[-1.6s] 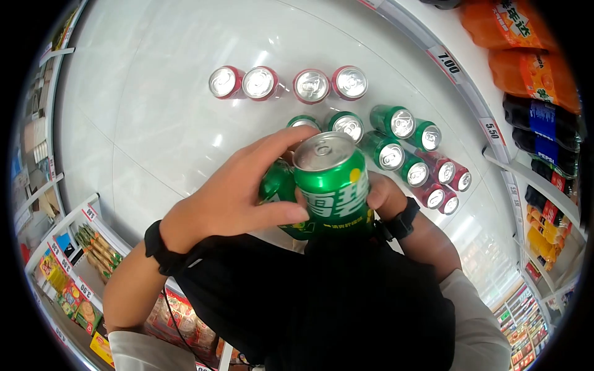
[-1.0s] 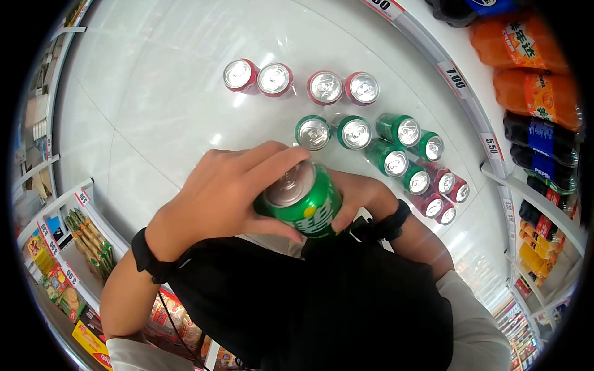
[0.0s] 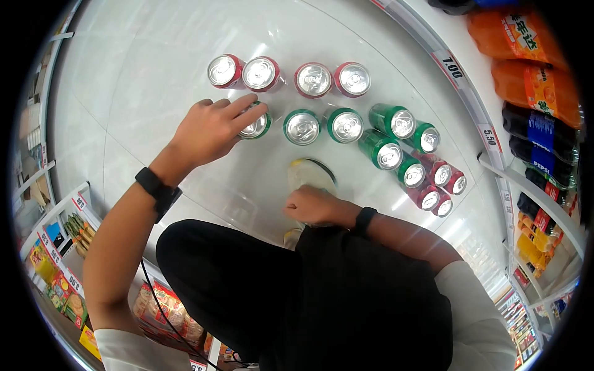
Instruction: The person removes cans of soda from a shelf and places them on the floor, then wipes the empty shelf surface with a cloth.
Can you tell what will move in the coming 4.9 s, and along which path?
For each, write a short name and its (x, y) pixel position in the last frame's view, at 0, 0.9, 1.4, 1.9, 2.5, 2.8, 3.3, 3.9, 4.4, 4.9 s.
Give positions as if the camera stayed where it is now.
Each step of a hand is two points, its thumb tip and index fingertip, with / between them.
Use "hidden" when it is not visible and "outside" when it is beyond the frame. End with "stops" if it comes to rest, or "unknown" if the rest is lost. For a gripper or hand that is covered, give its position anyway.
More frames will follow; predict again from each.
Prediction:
left hand: (233, 131)/(262, 105) (239, 128)/(264, 104) (245, 133)/(264, 101) (248, 134)/(263, 100) unknown

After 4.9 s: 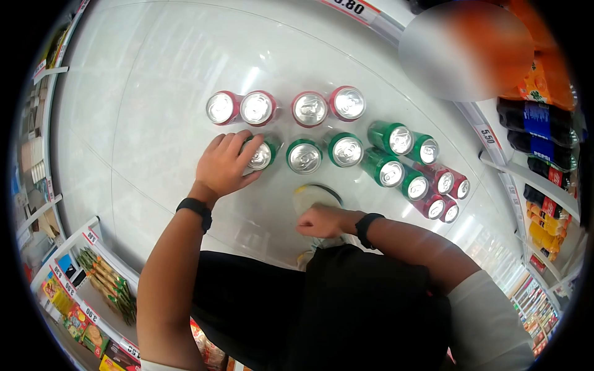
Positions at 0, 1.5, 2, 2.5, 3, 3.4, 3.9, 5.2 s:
pair of green Sprite cans: (256, 154) (242, 160) stops

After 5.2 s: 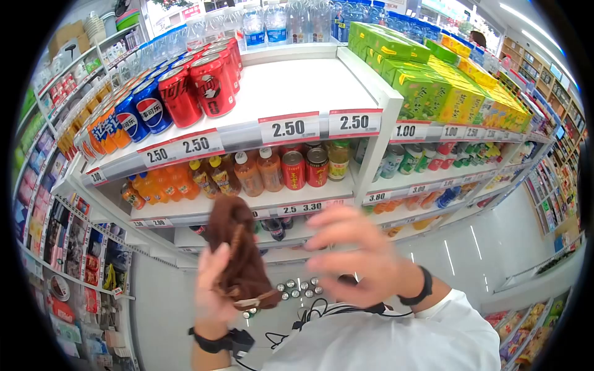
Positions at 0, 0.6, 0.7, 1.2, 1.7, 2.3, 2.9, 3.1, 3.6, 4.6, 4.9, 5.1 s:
brown cloth: (239, 252) (278, 62) (275, 72) (282, 81) (352, 79) (264, 77) (315, 72) (316, 73) (334, 86) (342, 102) (328, 93) (324, 83)
left hand: (221, 247)/(234, 226) (266, 64)/(272, 47) (263, 74)/(274, 58) (277, 97)/(285, 86) (340, 84)/(344, 79) (283, 67)/(268, 65) (333, 77)/(333, 74) (335, 76)/(335, 71) (349, 90)/(345, 83) (349, 98)/(345, 87) (341, 84)/(332, 80) (335, 71)/(336, 67)
right hand: (329, 269)/(312, 262) (389, 120)/(386, 113) (387, 122)/(387, 115) (384, 105)/(383, 101) (379, 122)/(379, 121) (384, 128)/(380, 127) (390, 118)/(385, 122) (385, 127)/(381, 130) (385, 117)/(382, 118) (380, 120)/(381, 121) stops

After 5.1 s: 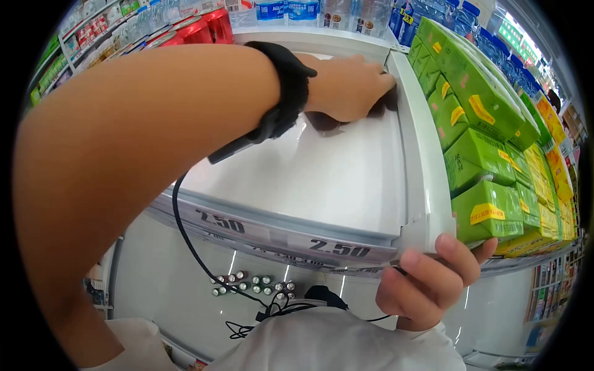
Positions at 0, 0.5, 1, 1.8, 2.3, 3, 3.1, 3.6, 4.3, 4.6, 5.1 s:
brown cloth: (351, 107) (388, 82) (399, 117) (344, 121) (349, 226) (358, 98) (353, 86) (352, 118) (280, 136) (233, 27) (274, 23)
left hand: (372, 96)/(378, 88) (408, 55)/(398, 60) (419, 97)/(416, 98) (385, 103)/(387, 93) (411, 206)/(389, 181) (379, 77)/(377, 76) (378, 67)/(377, 63) (386, 100)/(386, 95) (329, 120)/(347, 101) outside (289, 2)/outside
right hand: (385, 269)/(381, 279) (392, 282)/(379, 281) (399, 272)/(393, 270) (403, 268)/(402, 272) (399, 264)/(396, 267) (403, 275)/(392, 277) (410, 277)/(398, 277) (392, 271)/(389, 270) (293, 299)/(274, 290) (247, 244)/(234, 211) (263, 233)/(243, 201)

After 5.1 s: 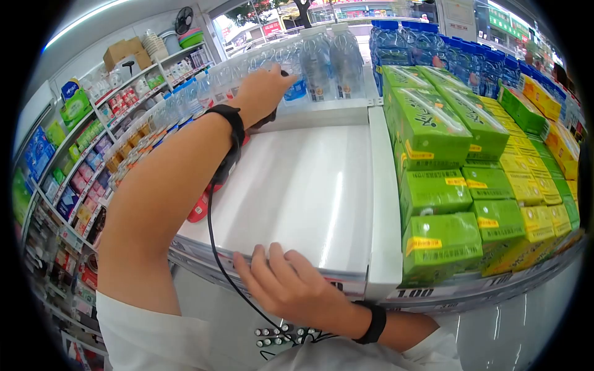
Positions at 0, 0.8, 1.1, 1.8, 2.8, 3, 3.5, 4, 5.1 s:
brown cloth: (269, 111) (267, 135) (273, 133) (339, 126) (353, 127) (352, 128) (344, 115) (359, 126) (351, 129)
left hand: (275, 90)/(283, 79) (270, 118)/(272, 112) (282, 118)/(287, 111) (345, 120)/(358, 104) (362, 120)/(372, 99) (360, 120)/(373, 100) (350, 95)/(363, 77) (366, 113)/(373, 98) (359, 116)/(377, 104)

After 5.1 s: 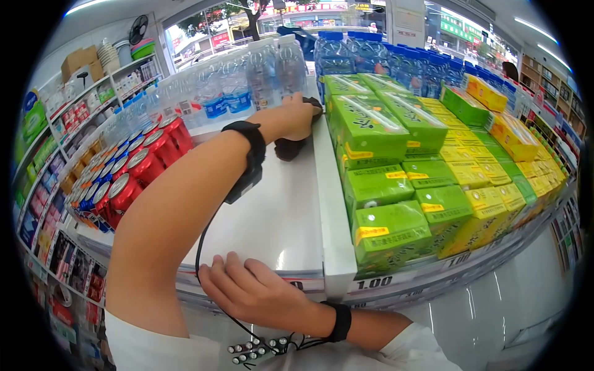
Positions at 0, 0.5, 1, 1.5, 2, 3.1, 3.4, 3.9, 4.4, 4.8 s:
brown cloth: (295, 137) (240, 115) (209, 138) (207, 151) (245, 145) (297, 156) (296, 170) (303, 188) (309, 204) (318, 219)
left hand: (303, 125)/(320, 112) (249, 92)/(256, 73) (210, 121)/(211, 113) (213, 136)/(210, 131) (253, 131)/(266, 119) (294, 139)/(320, 126) (293, 148)/(321, 134) (292, 174)/(326, 157) (289, 200)/(328, 179) (279, 235)/(331, 220)

